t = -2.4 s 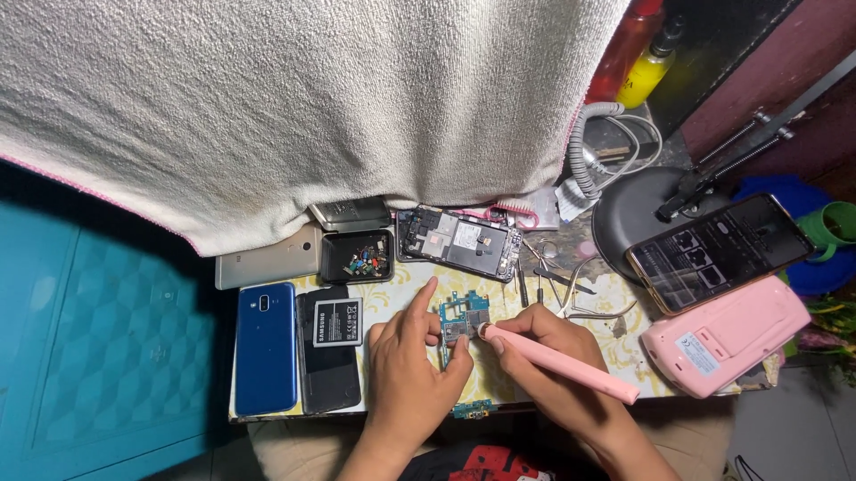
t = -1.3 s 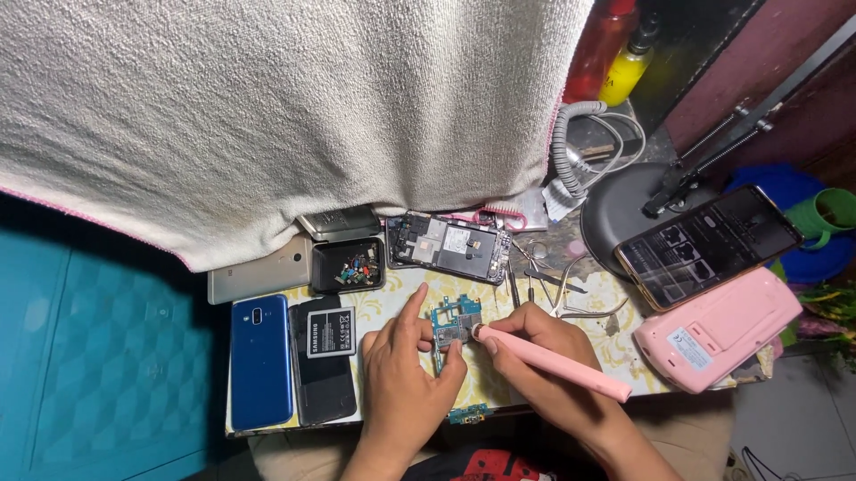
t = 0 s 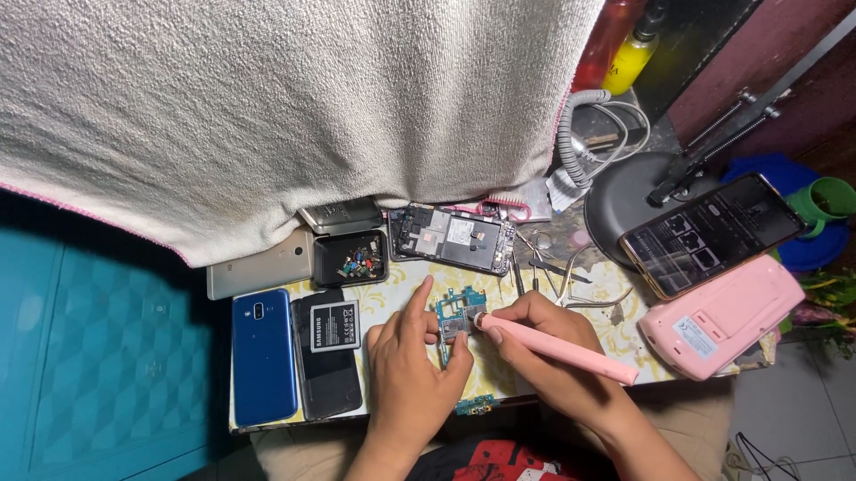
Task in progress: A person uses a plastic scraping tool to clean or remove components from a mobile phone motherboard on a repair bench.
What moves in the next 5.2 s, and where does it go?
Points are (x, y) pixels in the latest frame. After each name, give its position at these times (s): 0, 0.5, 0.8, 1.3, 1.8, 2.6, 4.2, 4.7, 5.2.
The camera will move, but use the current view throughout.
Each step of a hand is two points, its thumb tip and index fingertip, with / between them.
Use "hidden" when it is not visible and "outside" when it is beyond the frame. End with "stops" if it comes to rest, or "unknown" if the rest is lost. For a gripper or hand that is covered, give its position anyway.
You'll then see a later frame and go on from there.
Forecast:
pink pen-shaped tool: (556, 349) (558, 350) (557, 348) (560, 349) (610, 348) (572, 388) (585, 383) (616, 379) (585, 361)
blue-green phone motherboard: (459, 317) (458, 316) (458, 316) (460, 316) (461, 322) (476, 324) (474, 324) stops
left hand: (461, 340)/(427, 278) (462, 341)/(429, 279) (462, 341)/(429, 279) (462, 340)/(429, 280) (458, 346)/(440, 289) (483, 355)/(458, 300) (483, 357)/(462, 318) unknown
right hand: (493, 332)/(491, 328) (492, 332)/(492, 332) (492, 329)/(492, 327) (494, 332)/(490, 328) (549, 320)/(547, 343) (518, 363)/(520, 339) (527, 350)/(527, 334) (549, 348)/(550, 347) (539, 347)/(535, 317)

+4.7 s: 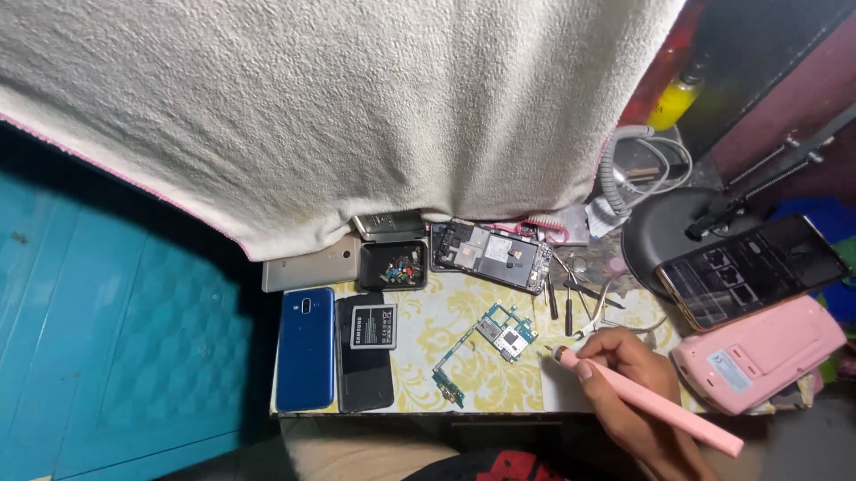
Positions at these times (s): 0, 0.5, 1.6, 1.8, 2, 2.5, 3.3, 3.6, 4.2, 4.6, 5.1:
pink pen-shaped tool: (645, 400) (614, 380) (602, 364) (602, 364) (603, 362) (601, 362) (602, 364) (601, 368) (598, 366) (601, 368) (596, 362)
right hand: (580, 363)/(580, 363) (569, 361)/(567, 333) (545, 350)/(543, 337) (545, 348)/(543, 334) (545, 347)/(542, 335) (546, 347)/(544, 334) (542, 349)/(542, 340) (543, 350)/(545, 340) (547, 348)/(535, 336) (540, 346)/(534, 331) (540, 345)/(531, 329)

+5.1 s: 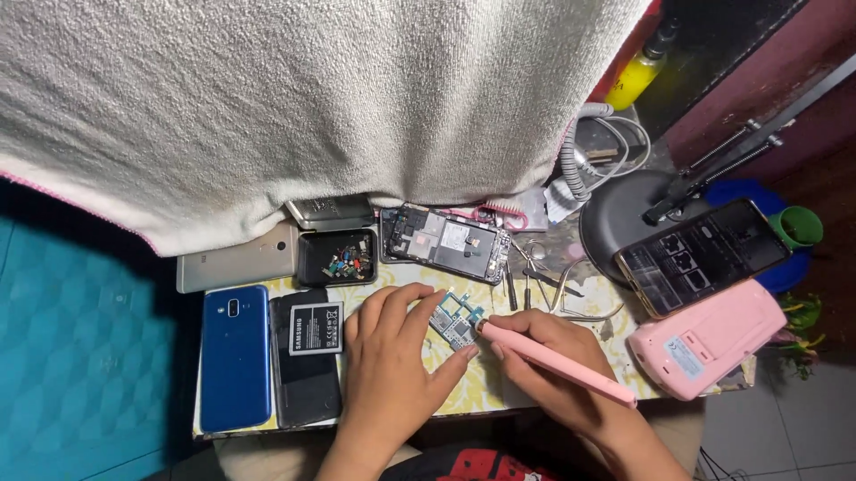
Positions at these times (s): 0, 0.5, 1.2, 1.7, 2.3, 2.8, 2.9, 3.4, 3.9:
pink pen-shaped tool: (556, 362) (558, 359) (559, 359) (559, 359) (561, 360) (561, 359) (560, 360) (560, 358) (607, 363)
right hand: (499, 346)/(489, 329) (500, 345)/(490, 325) (502, 344)/(494, 324) (502, 343)/(492, 324) (503, 346)/(494, 326) (505, 348)/(495, 330) (504, 348)/(494, 330) (504, 345)/(497, 329) (544, 336)/(532, 333)

